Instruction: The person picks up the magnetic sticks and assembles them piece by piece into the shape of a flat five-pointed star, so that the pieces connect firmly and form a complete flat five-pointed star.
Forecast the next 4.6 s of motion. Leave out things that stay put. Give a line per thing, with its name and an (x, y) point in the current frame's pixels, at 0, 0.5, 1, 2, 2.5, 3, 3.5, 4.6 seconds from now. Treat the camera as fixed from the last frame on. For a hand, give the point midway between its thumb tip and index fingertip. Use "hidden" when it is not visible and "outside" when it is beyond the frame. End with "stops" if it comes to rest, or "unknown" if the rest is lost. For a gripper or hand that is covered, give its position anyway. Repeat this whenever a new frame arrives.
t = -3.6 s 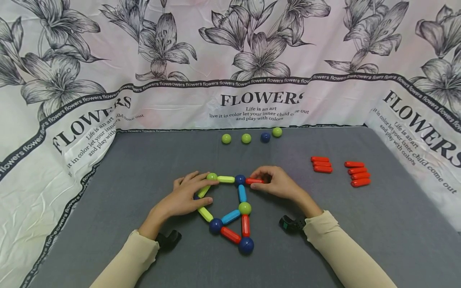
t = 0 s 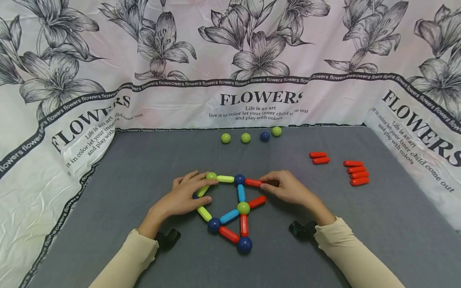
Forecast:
red magnetic stick: (254, 183) (253, 184) (253, 185) (253, 185) (253, 185) (253, 185) (253, 185) (255, 192)
green magnetic ball: (277, 131) (277, 131) (277, 131) (275, 157) (268, 186) (267, 192) (268, 191) (269, 201)
right hand: (263, 184) (264, 178) (282, 135) (276, 157) (271, 187) (266, 194) (264, 194) (269, 199)

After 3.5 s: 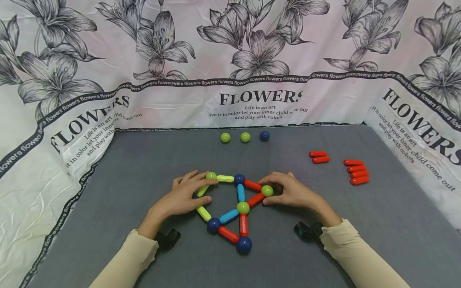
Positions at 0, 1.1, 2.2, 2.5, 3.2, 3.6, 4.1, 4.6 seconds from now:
red magnetic stick: (253, 186) (255, 192) (259, 206) (260, 206) (259, 211) (257, 214) stops
red magnetic stick: (256, 200) (255, 208) (250, 219) (250, 219) (248, 224) (247, 227) stops
green magnetic ball: (267, 191) (268, 201) (268, 221) (268, 222) (266, 228) (264, 232) stops
red magnetic stick: (321, 160) (321, 160) (321, 160) (318, 162) (314, 167) (282, 176) (253, 175) (250, 174)
right hand: (264, 193) (268, 198) (275, 188) (299, 163) (313, 166) (282, 176) (253, 176) (250, 174)

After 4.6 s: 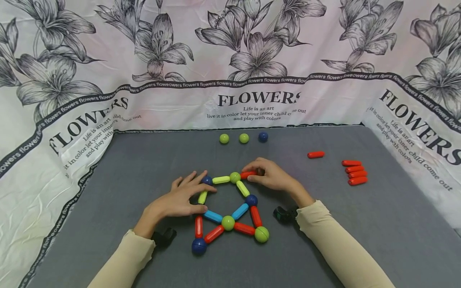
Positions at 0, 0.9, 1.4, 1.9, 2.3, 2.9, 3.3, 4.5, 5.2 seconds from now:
red magnetic stick: (316, 154) (314, 158) (270, 184) (261, 191) stops
right hand: (248, 175) (311, 158) (269, 184) (261, 193) (266, 188) (263, 178) (261, 174) (271, 145) (265, 137)

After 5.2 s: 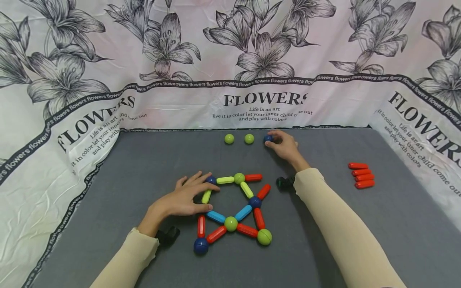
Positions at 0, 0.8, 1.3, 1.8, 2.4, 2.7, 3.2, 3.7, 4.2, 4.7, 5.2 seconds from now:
magnetic stick and ball assembly: (230, 208) (231, 208) (231, 207) (230, 207) (226, 201) (226, 201) (224, 196) (227, 201) stops
red magnetic stick: (259, 218) (259, 218) (259, 218) (259, 219) (250, 220) (249, 221) (239, 222) (246, 226) (252, 229) stops
red magnetic stick: (247, 230) (247, 230) (247, 231) (247, 231) (234, 227) (234, 227) (222, 224) (229, 229) (235, 235) (236, 235) (237, 232)
green magnetic ball: (264, 237) (264, 237) (265, 237) (264, 238) (250, 237) (247, 240) (233, 238) (242, 244) (250, 248) (250, 249) (251, 245)
red magnetic stick: (254, 178) (254, 178) (254, 178) (254, 180) (257, 181) (258, 182) (258, 186) stops
red magnetic stick: (264, 192) (264, 192) (264, 191) (262, 191) (261, 194) (261, 195) (259, 200) (263, 201) stops
dark blue magnetic ball: (269, 139) (268, 176) (268, 177) (269, 179) (271, 183) (272, 186) (273, 194) (276, 194) stops
right hand: (270, 138) (270, 176) (270, 180) (268, 182) (271, 183) (272, 183) (273, 187) (273, 186) (275, 180) (320, 157) (361, 163)

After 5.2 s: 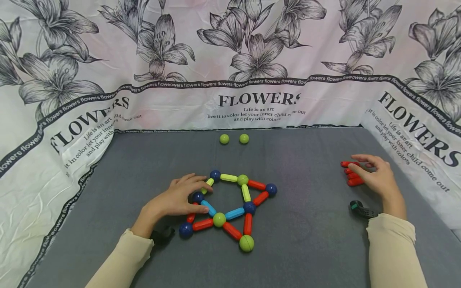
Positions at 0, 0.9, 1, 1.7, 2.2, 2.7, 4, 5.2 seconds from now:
red magnetic stick: (248, 224) (247, 223) (247, 223) (247, 223) (251, 217) (250, 217) (252, 219) (212, 228)
red magnetic stick: (232, 230) (232, 230) (232, 230) (232, 230) (236, 225) (236, 225) (236, 225) (199, 218)
green magnetic ball: (246, 243) (246, 242) (246, 242) (246, 242) (251, 235) (251, 235) (250, 237) (196, 236)
red magnetic stick: (256, 185) (257, 185) (257, 185) (257, 185) (255, 180) (255, 179) (260, 181) (254, 212)
red magnetic stick: (261, 198) (260, 198) (260, 198) (260, 198) (260, 191) (260, 192) (264, 195) (243, 226)
dark blue magnetic ball: (271, 190) (271, 189) (271, 189) (271, 189) (269, 182) (270, 182) hidden (261, 232)
red magnetic stick: (356, 182) (356, 182) (356, 182) (356, 182) (354, 184) (354, 185) (277, 186) (262, 219)
left hand: (215, 200) (213, 209) (213, 208) (214, 206) (215, 206) (215, 206) (217, 202) (211, 191)
right hand: (352, 161) (360, 169) (359, 169) (363, 177) (357, 183) (357, 185) (280, 187) (266, 219)

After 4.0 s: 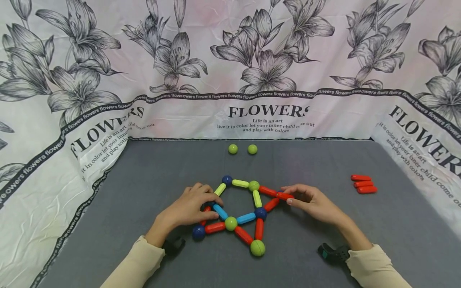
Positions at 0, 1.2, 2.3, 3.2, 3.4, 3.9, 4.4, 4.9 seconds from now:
red magnetic stick: (259, 230) (219, 237) stops
red magnetic stick: (243, 235) (206, 227) stops
green magnetic ball: (257, 248) (203, 244) (199, 241) stops
red magnetic stick: (268, 191) (261, 222) (261, 231) stops
red magnetic stick: (272, 205) (250, 236) (248, 241) stops
red magnetic stick: (285, 196) (270, 229) (265, 189) stops
left hand: (225, 210) (219, 199) (222, 198) unknown
right hand: (288, 197) (274, 229) (268, 190) (286, 182) (319, 171) (378, 179) (376, 193) (372, 189)

